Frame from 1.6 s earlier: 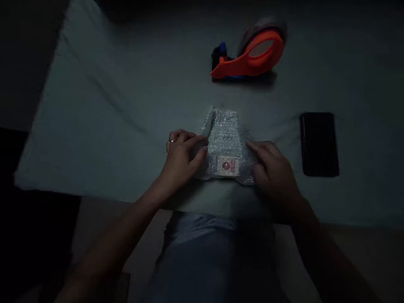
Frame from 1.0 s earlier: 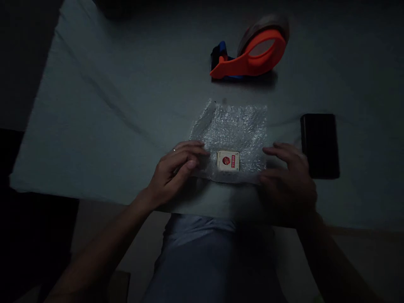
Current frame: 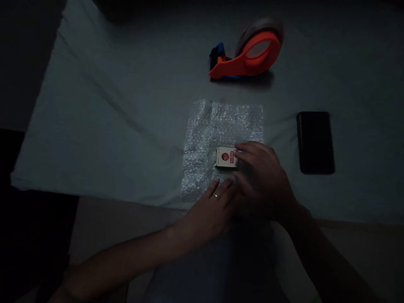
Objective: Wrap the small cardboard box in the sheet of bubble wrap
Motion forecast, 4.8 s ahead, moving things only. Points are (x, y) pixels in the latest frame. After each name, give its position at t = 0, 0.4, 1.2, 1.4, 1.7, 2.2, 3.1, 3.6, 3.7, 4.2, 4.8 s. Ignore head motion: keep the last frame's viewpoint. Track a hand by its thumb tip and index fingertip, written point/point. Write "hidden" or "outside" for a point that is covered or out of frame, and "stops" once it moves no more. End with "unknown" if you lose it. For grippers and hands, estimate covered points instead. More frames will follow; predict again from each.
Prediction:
small cardboard box with red logo: (227, 157) (276, 153) (226, 158) (224, 158) (228, 157) stops
sheet of bubble wrap: (222, 152) (223, 154) (227, 151) (227, 151) (226, 152) (225, 137) (227, 137) (227, 136) (228, 136) (240, 135) (240, 138)
left hand: (235, 218)/(244, 195) (237, 219)/(249, 203) (243, 215)/(254, 195) (240, 213)/(247, 198) (208, 193)/(217, 182) (213, 150)/(211, 152) (198, 153)/(191, 149) (201, 150)/(196, 151) (199, 149)/(194, 149) (219, 146)/(232, 136) (227, 170)/(233, 165)
right hand: (238, 171)/(230, 159) (271, 165)/(285, 156) (234, 166)/(228, 162) (239, 170)/(239, 158) (247, 197)/(243, 190) (251, 156)/(252, 160) (227, 172)/(220, 160) (228, 172)/(219, 159) (228, 172)/(219, 160) (232, 180)/(226, 158) (247, 174)/(247, 156)

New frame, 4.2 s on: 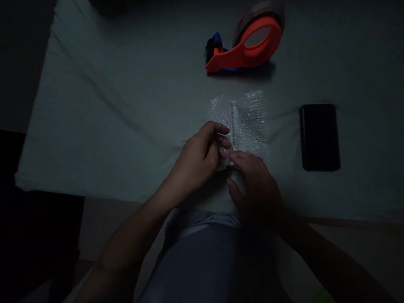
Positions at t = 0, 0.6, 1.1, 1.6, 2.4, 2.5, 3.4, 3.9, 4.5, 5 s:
sheet of bubble wrap: (239, 131) (239, 135) (240, 134) (240, 133) (224, 137) (224, 137) (227, 138) (230, 137) (231, 142) (232, 147)
left hand: (217, 143)/(230, 132) (226, 168)/(231, 163) (226, 168)/(236, 160) (229, 168)/(240, 158) (222, 163)/(239, 151) (224, 164)/(243, 150) (218, 167)/(238, 153) (231, 174)/(237, 157) (238, 165)/(241, 155) (231, 135)/(229, 137)
right hand: (231, 179)/(224, 156) (246, 171)/(246, 153) (251, 158)/(270, 136) (245, 153)/(267, 129) (241, 166)/(239, 137) (243, 172)/(237, 141) (239, 171)/(231, 160) (242, 177)/(233, 157) (240, 178)/(231, 152) (242, 181)/(232, 156)

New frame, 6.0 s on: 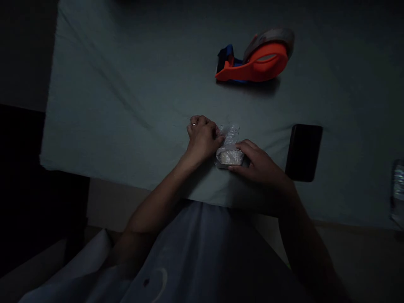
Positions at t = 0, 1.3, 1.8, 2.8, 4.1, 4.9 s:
small cardboard box with red logo: (230, 157) (226, 175) (225, 176) (222, 157) (224, 171) (222, 171)
sheet of bubble wrap: (229, 148) (227, 173) (225, 176) (222, 155) (225, 156) (220, 152)
left hand: (222, 137)/(216, 135) (233, 171)/(232, 165) (230, 172)/(228, 164) (225, 165)/(217, 144) (222, 178)/(222, 164) (196, 178)/(215, 164)
right hand: (228, 167)/(229, 151) (238, 172)/(232, 175) (243, 177)/(234, 166) (226, 161)/(223, 147) (234, 173)/(234, 166) (242, 165)/(245, 165)

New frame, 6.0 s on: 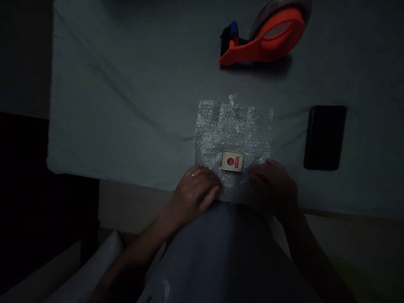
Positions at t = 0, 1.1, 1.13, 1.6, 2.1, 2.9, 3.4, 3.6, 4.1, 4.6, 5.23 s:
small cardboard box with red logo: (232, 162) (297, 147) (293, 147) (231, 151) stops
sheet of bubble wrap: (233, 151) (229, 148) (229, 148) (234, 145) (233, 146) (233, 135) stops
left hand: (217, 188)/(221, 187) (229, 192)/(239, 182) (229, 192)/(239, 182) (227, 192)/(239, 181) (227, 192)/(237, 181) (216, 167)/(218, 166) (223, 145)/(219, 149) (224, 144)/(220, 147) (198, 147)/(194, 152) (195, 153)/(193, 153) (200, 153)/(200, 159)
right hand: (253, 175)/(249, 175) (294, 161)/(314, 139) (289, 162)/(308, 139) (236, 159)/(230, 144) (238, 162)/(229, 148) (260, 168)/(256, 173) (266, 153)/(272, 142) (235, 168)/(230, 158) (225, 168)/(219, 153) (225, 168)/(220, 153) (227, 169)/(222, 155)

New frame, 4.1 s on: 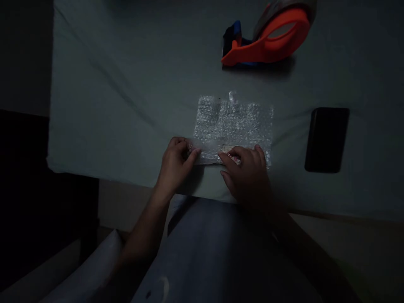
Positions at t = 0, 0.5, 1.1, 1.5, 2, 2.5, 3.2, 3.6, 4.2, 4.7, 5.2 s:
sheet of bubble wrap: (232, 135) (233, 134) (232, 135) (235, 133) (233, 133) (237, 134) (249, 135) stops
left hand: (198, 149)/(194, 153) (195, 155)/(193, 154) (200, 155)/(199, 161) (196, 148)/(196, 146) (200, 151)/(197, 145) (203, 146)/(201, 145) (218, 154)/(222, 154) (227, 171)/(227, 167) (230, 174)/(237, 169) stops
right hand: (225, 169)/(219, 155) (225, 169)/(219, 154) (226, 171)/(221, 157) (227, 172)/(222, 158) (227, 171)/(222, 159) (227, 170)/(222, 157) (235, 171)/(228, 162) (239, 168)/(230, 158) (252, 170)/(248, 158) (261, 164)/(261, 170) (260, 161)/(265, 170)

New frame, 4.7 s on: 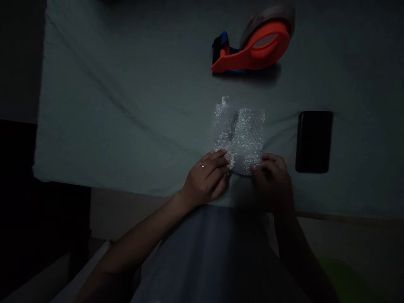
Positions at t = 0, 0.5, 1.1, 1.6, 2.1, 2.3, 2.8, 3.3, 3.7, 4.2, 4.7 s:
small cardboard box with red logo: (227, 159) (227, 159) hidden hidden hidden hidden hidden hidden (224, 153) (223, 151) (232, 154)
sheet of bubble wrap: (239, 140) (240, 139) (227, 139) (227, 139) (228, 141) (226, 140) (225, 141) (226, 142) (225, 140) (226, 138) (230, 151)
left hand: (224, 177)/(231, 172) (225, 177)/(231, 174) (219, 178)/(225, 174) (221, 149)/(227, 146) (225, 145)/(232, 140) (225, 143)/(232, 141) (219, 137)/(217, 134) (223, 129)/(217, 127) (224, 134)/(222, 130) (224, 125)/(220, 133) (232, 168)/(231, 143)
right hand: (253, 167)/(254, 172) (252, 164)/(257, 172) (232, 166)/(227, 150) (230, 173)/(219, 160) (229, 177)/(221, 163) (232, 174)/(228, 167) (226, 169)/(219, 161) (230, 168)/(218, 161) (234, 166)/(221, 158) (229, 161)/(221, 147) (231, 167)/(239, 144)

